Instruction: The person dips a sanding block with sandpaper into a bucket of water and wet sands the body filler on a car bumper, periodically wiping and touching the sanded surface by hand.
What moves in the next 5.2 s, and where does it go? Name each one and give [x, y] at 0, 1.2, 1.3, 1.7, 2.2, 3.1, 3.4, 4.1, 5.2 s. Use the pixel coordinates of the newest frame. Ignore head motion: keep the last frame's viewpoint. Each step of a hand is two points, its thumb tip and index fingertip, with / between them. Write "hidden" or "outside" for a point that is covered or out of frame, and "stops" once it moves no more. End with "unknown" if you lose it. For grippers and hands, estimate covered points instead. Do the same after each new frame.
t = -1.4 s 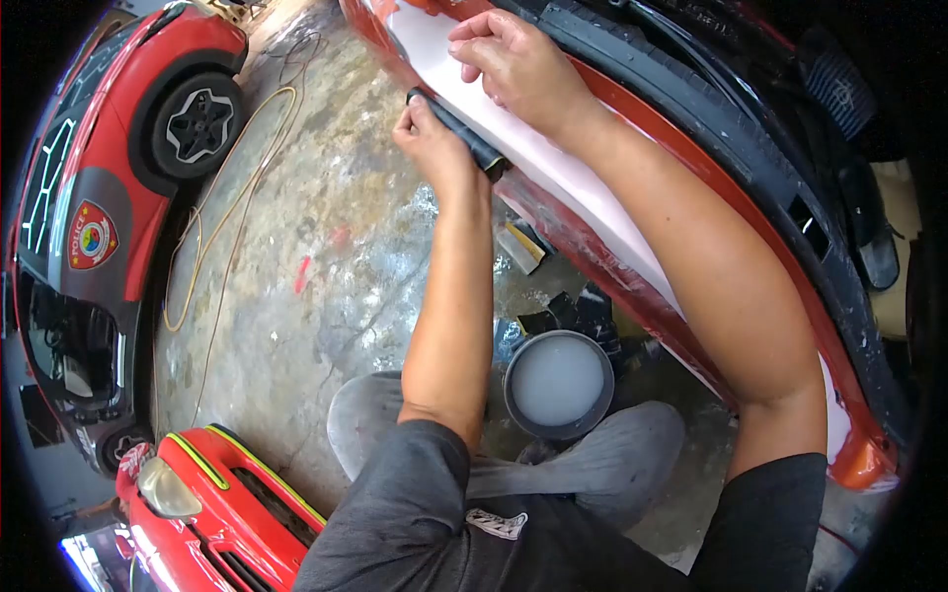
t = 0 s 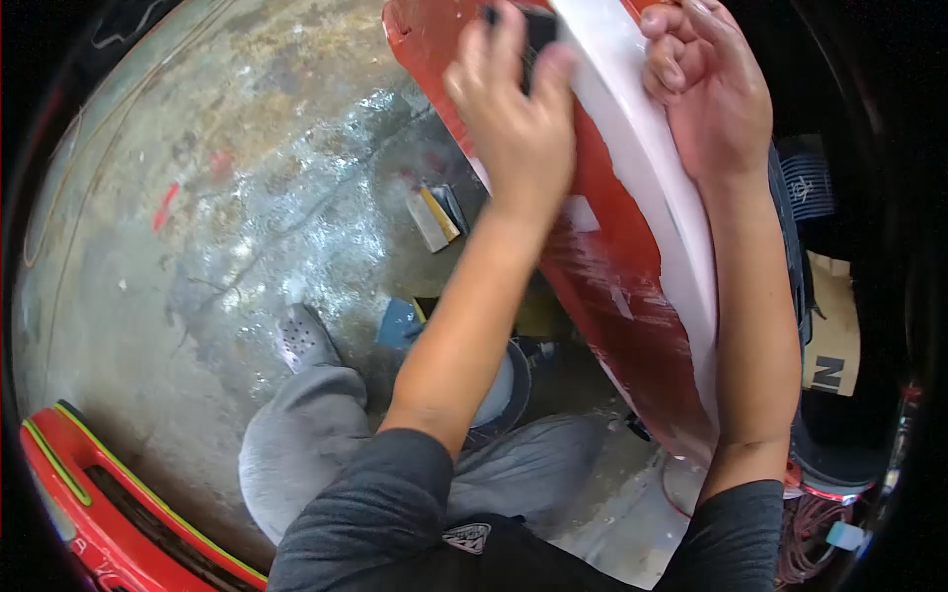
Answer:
black sanding block wrapped in sandpaper: [526, 41] [556, 90] [609, 188] [602, 175] [582, 120] [554, 58] [586, 134] [540, 88] [527, 44]
left hand: [583, 80]/[524, 27] [589, 142]/[571, 87] [612, 202]/[613, 155] [609, 192]/[605, 140] [601, 157]/[578, 98] [564, 95]/[555, 49] [591, 155]/[588, 104] [562, 92]/[532, 46] [576, 71]/[522, 26]
right hand: [697, 0]/outside outside outside outside outside outside outside outside outside

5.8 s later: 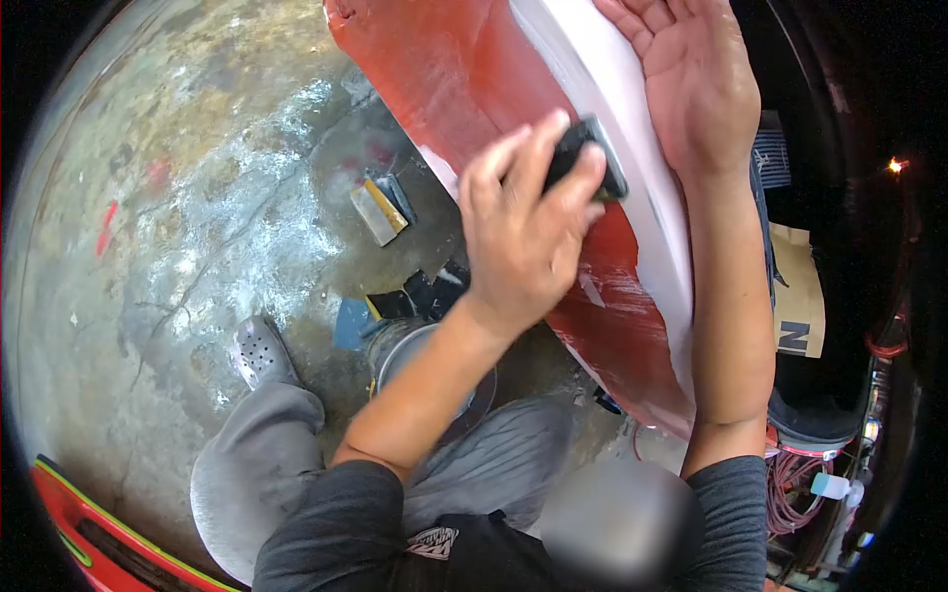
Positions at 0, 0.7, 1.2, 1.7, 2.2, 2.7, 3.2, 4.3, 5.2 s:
black sanding block wrapped in sandpaper: [587, 160] [580, 135] [607, 196] [600, 228] [585, 348] [549, 374] hidden [604, 126] [598, 143]
left hand: [586, 189]/[591, 135] [592, 192]/[587, 135] [613, 214]/[602, 160] [609, 255]/[598, 208] [596, 354]/[585, 266] [532, 127]/[492, 78] [662, 313]/[639, 204] [508, 49]/outside [505, 49]/outside
right hand: outside outside outside outside [596, 409]/[673, 373] [511, 397]/[573, 361] [399, 390]/[418, 375] [622, 182]/[574, 122] [581, 154]/[548, 95]

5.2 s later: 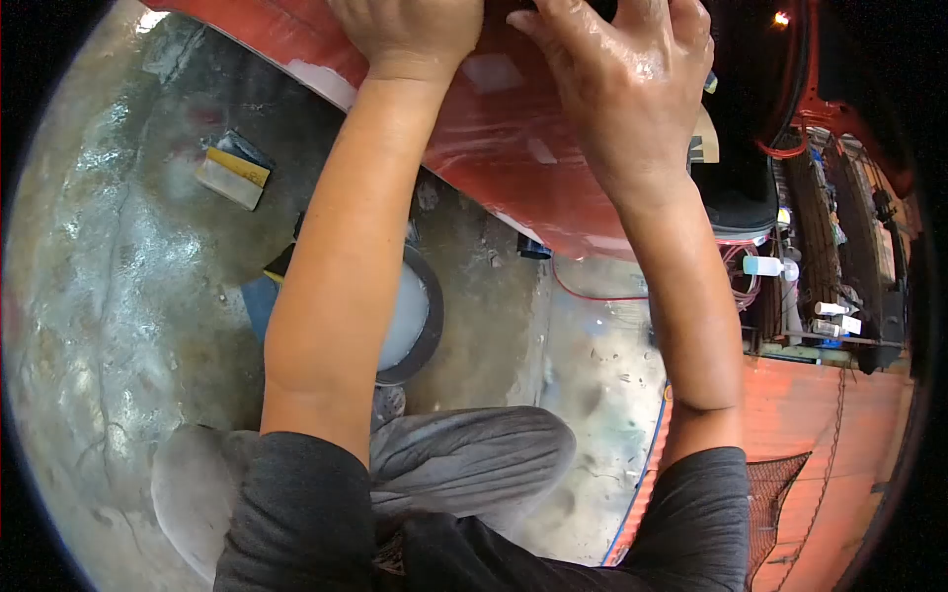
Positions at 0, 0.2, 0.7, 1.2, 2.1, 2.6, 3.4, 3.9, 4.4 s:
black sanding block wrapped in sandpaper: [592, 9] [627, 88] [643, 95] [637, 126] [617, 28] [622, 33] [604, 13] [611, 42] [448, 314]
right hand: [558, 18]/outside [607, 123]/[636, 78] [612, 120]/[641, 89] [601, 138]/[626, 111] [578, 39]/outside [589, 67]/[614, 20] [565, 11]/outside [583, 52]/[599, 3] [457, 329]/[446, 293]

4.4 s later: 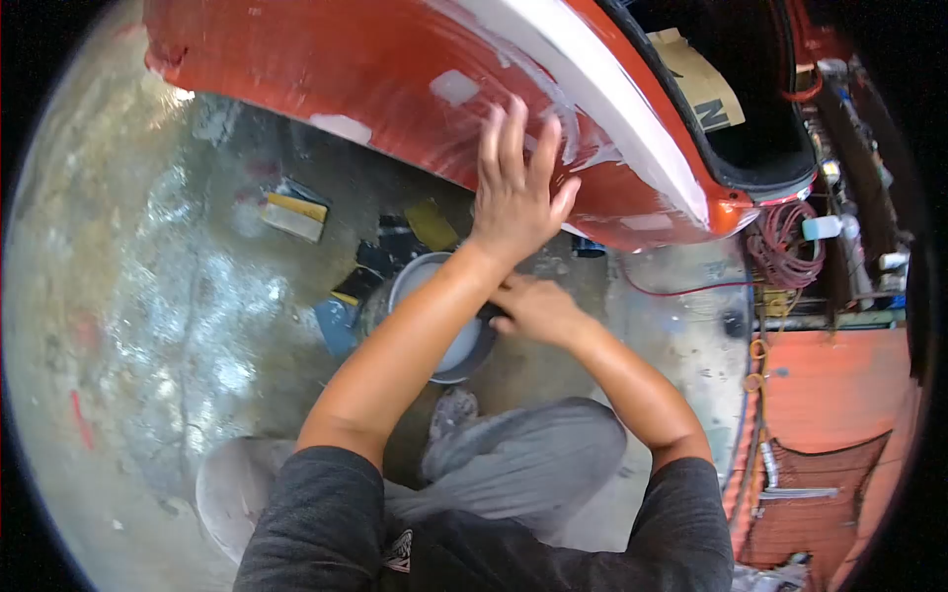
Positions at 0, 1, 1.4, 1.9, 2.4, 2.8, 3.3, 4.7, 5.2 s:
black sanding block wrapped in sandpaper: [490, 308] [481, 311] [507, 271] [508, 286] [513, 271] [497, 268] [483, 256] [512, 255] [494, 284]
left hand: [571, 185]/[558, 123] [492, 268]/[489, 258] [477, 243]/[470, 224] [468, 262]/[466, 229] [495, 256]/[494, 265] [467, 244]/[462, 256] [461, 226]/[467, 230] [499, 245]/[465, 222] [512, 17]/outside
right hand: [501, 321]/[486, 290] [454, 294]/[441, 294] [524, 229]/[496, 239] [528, 241]/[503, 253] [530, 235]/[502, 243] [520, 244]/[494, 238] [494, 278]/[503, 241] [510, 281]/[527, 236] [505, 304]/[500, 277]

